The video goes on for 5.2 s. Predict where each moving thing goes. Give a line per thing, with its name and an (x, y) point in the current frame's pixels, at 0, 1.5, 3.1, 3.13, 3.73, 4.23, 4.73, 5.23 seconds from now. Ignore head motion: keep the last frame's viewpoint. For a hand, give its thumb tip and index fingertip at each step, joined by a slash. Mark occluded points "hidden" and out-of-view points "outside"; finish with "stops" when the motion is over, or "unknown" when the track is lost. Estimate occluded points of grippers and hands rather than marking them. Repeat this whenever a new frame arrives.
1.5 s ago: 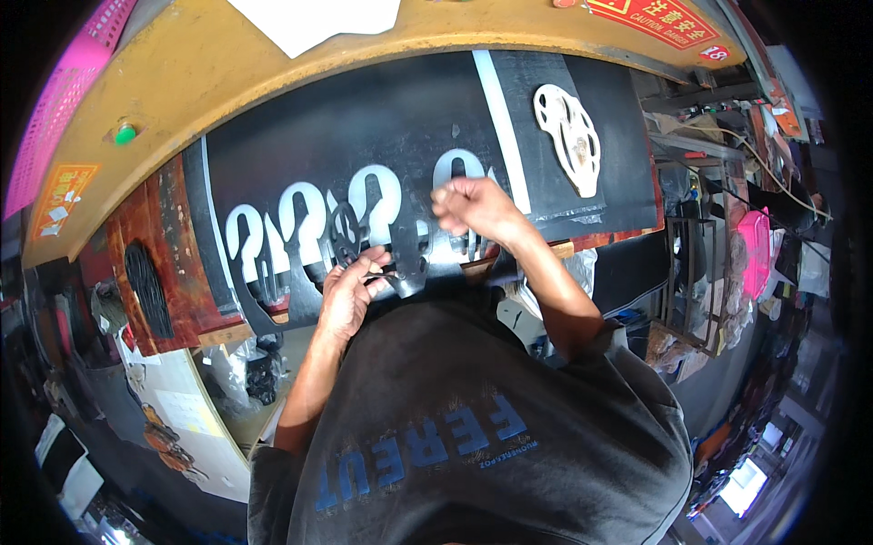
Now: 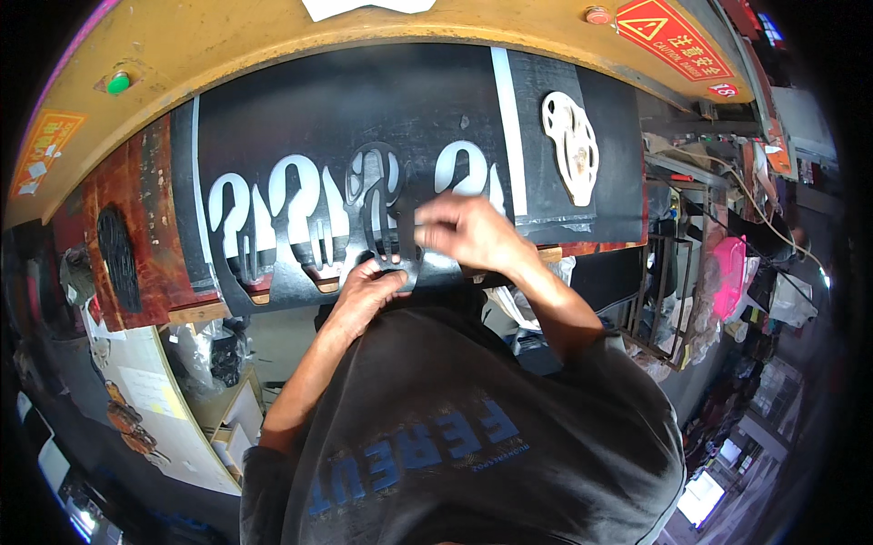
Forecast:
black perforated cut-out piece: (374, 204) (387, 216) (404, 181) (406, 183) (401, 178) (402, 167) (417, 174) (401, 192)
left hand: (401, 273)/(404, 261) (380, 269)/(388, 268) (397, 174)/(411, 203) (397, 174)/(412, 203) (415, 182)/(422, 206) (417, 177)/(414, 195) (415, 216)/(403, 225) (433, 228)/(424, 235)
right hand: (425, 232)/(421, 215) (433, 96)/(430, 103) (424, 203)/(422, 205) (425, 204)/(424, 206) (421, 190)/(420, 184) (468, 152)/(474, 148) (423, 173)/(428, 179) (433, 177)/(424, 186)

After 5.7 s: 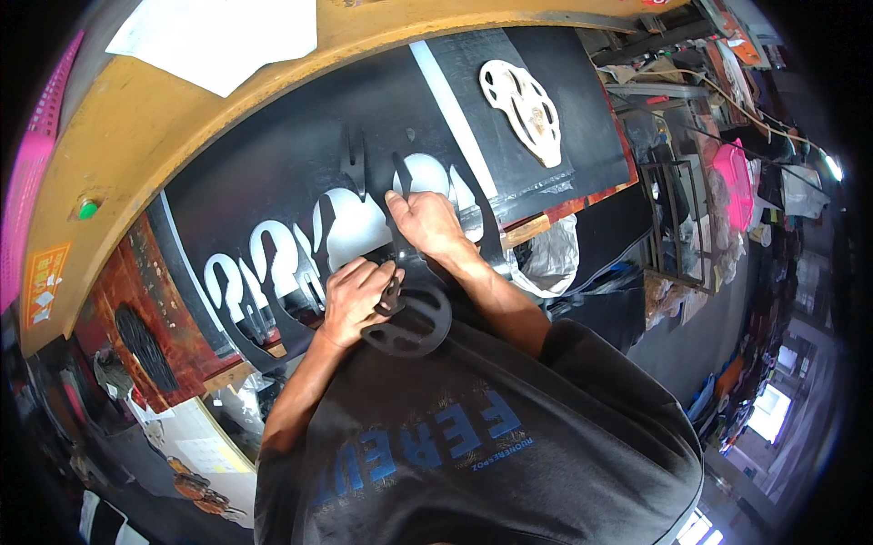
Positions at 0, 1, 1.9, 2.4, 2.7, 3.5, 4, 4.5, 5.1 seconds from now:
black perforated cut-out piece: (406, 313) (392, 233) (401, 210) (424, 267) (415, 292) (403, 215) (406, 203) (405, 321) (364, 224)
left hand: (396, 284)/(392, 270) (391, 262)/(389, 257) (404, 225)/(392, 235) (396, 277)/(408, 249) (392, 299)/(393, 273) (425, 254)/(416, 252) (423, 242)/(415, 243) (391, 292)/(388, 286) (400, 278)/(403, 257)
right hand: (389, 197)/(405, 222) (401, 251)/(397, 252) (407, 267)/(409, 267) (400, 212)/(401, 224) (397, 215)/(397, 230) (400, 220)/(403, 233) (420, 214)/(421, 221) (417, 203)/(419, 212) (402, 200)/(408, 222)

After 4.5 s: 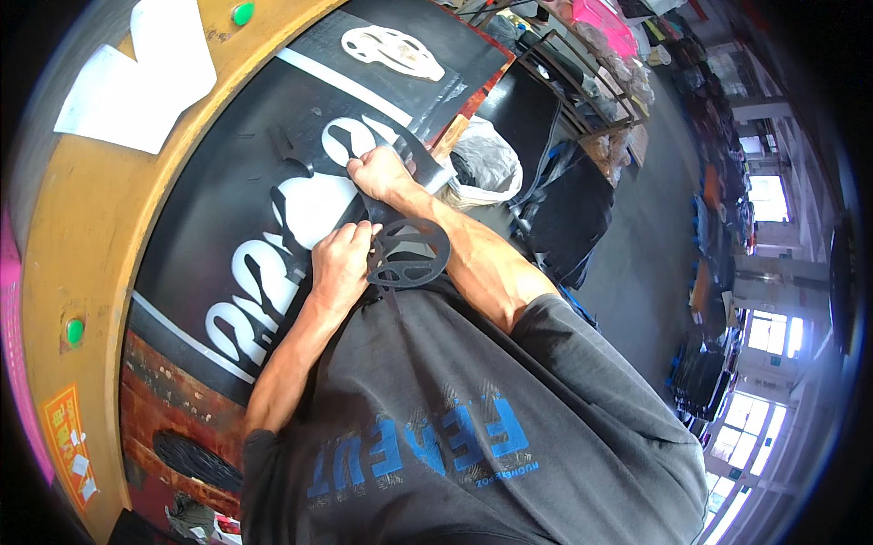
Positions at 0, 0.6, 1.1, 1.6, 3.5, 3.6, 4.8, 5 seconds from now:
black perforated cut-out piece: (404, 253) (320, 200) (342, 191) (337, 204) (321, 186) (322, 185) (313, 199) (308, 199)
turquoise-handled scissors: hidden hidden hidden outside hidden hidden (399, 227) (389, 224)
left hand: (376, 237)/(371, 233) (376, 222)/(368, 210) (361, 229)/(357, 238) (364, 233)/(365, 245) (343, 188)/(350, 195) (344, 187)/(351, 194) (340, 210)/(338, 215) (333, 211)/(333, 214)
right hand: (353, 166)/(359, 176) (339, 165)/(355, 184) (365, 225)/(371, 223) (362, 222)/(368, 243) unknown

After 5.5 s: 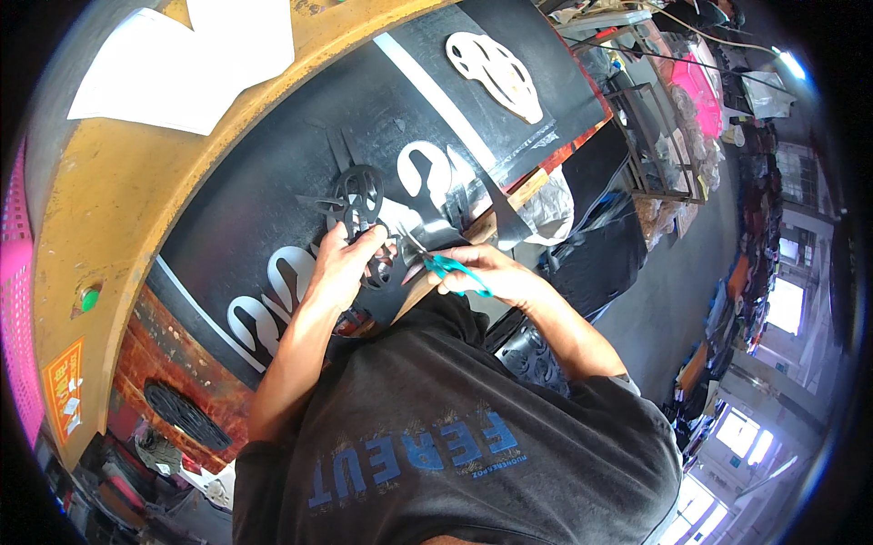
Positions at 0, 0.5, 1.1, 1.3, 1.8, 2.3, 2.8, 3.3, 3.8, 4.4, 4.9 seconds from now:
black perforated cut-out piece: (357, 211) (334, 222) (303, 241) (302, 245) (288, 311) (187, 451) (188, 408) (181, 414) stops
turquoise-handled scissors: (436, 263) (414, 277) (401, 287) (425, 283) (470, 124) (420, 109) (443, 94) (445, 87) (435, 97) outside hidden
left hand: (381, 231)/(379, 230) (356, 242)/(360, 237) (335, 269)/(337, 265) (334, 276)/(337, 270) (317, 322)/(309, 311) (181, 435)/(192, 430) (181, 414)/(185, 411) (168, 418)/(164, 414) (181, 412)/(176, 407) (208, 411)/(180, 422) (277, 374)/(254, 377)
right hand: (445, 281)/(426, 257) (420, 300)/(416, 240) (407, 328)/(396, 278) (414, 319)/(410, 268) (462, 144)/(459, 125) (420, 130)/(411, 100) (434, 109)/(434, 84) (429, 104)/(437, 83) (422, 113)/(418, 94) outside unknown

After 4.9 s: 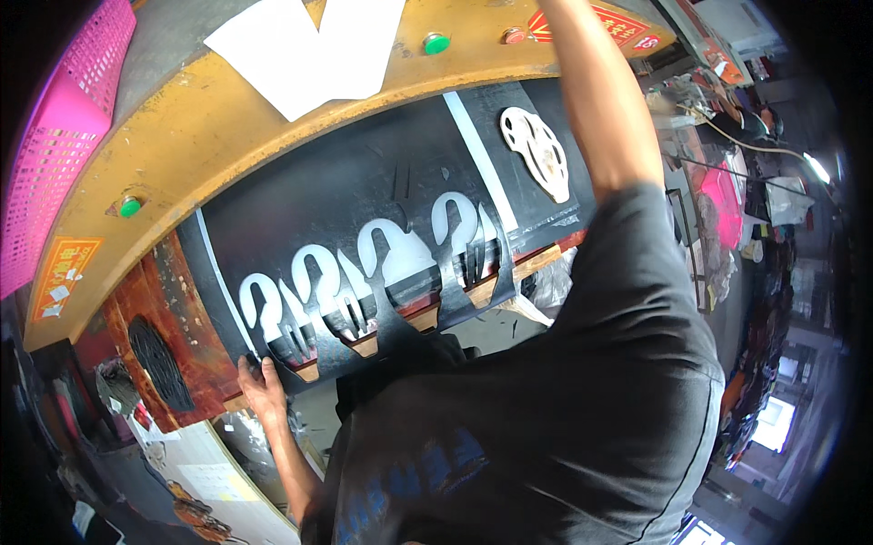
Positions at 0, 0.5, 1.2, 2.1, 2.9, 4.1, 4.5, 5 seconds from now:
large black sheet with cut-outs: (341, 204) (349, 203) (352, 203) (345, 218) (349, 239) (316, 245) stops
white cutting die: (536, 151) (536, 151) (536, 151) (536, 151) (536, 151) (448, 214) (269, 262) (269, 258)
left hand: (263, 361)/(240, 357) (329, 223)/(317, 201) (335, 258)/(324, 238) (262, 350)/(268, 366) (270, 354)/(276, 363) (272, 335)/(259, 350) (276, 331)/(264, 344) (276, 338)/(266, 349)
right hand: outside (413, 232)/(412, 229) (451, 198)/(450, 185) (506, 248)/(508, 251) (521, 237)/(522, 240) (445, 219)/(445, 148) (255, 273)/(251, 206) (258, 270)/(258, 210)

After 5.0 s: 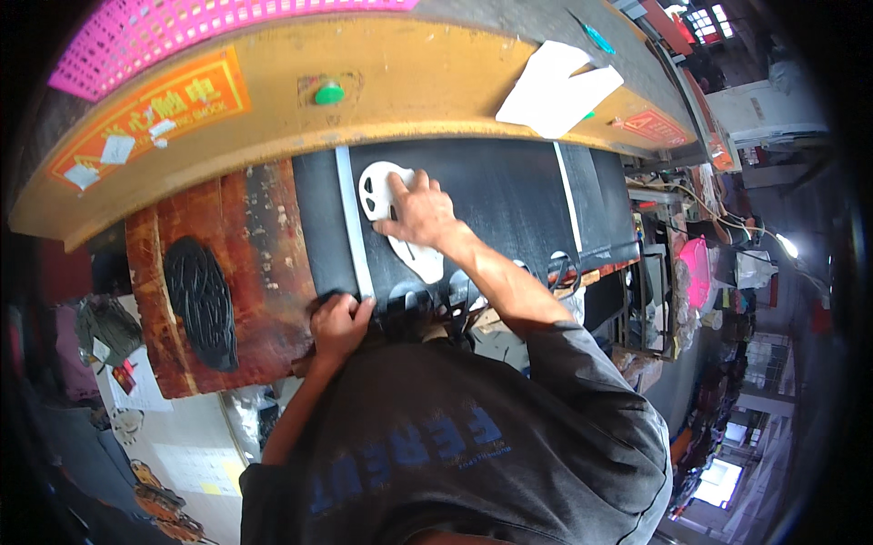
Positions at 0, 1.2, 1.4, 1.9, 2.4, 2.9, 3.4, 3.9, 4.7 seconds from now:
large black sheet with cut-outs: (475, 218) (420, 165) (417, 173) (473, 214) stops
white cutting die: (401, 219) hidden hidden (395, 169) (440, 192) (669, 262) (610, 283) (653, 283) (671, 289)
red wooden sliding table with cutting mat: (266, 272) (244, 199) (245, 202) (261, 238) (268, 279) stops
left hand: (369, 303)/(351, 314) (331, 187)/(324, 197) (331, 192)/(324, 201) (378, 235)/(377, 228) (396, 277)/(394, 273) (363, 269)/(363, 261) (417, 279)/(410, 265) (475, 297)/(478, 286) (473, 299)/(477, 284)
right hand: (381, 228)/(396, 173) (454, 174)/(457, 175) (454, 180)/(459, 182) (409, 208)/(420, 165) (437, 213)/(422, 178) (673, 266)/(669, 242) (619, 297)/(607, 276) (670, 291)/(654, 267) (679, 311)/(669, 276)

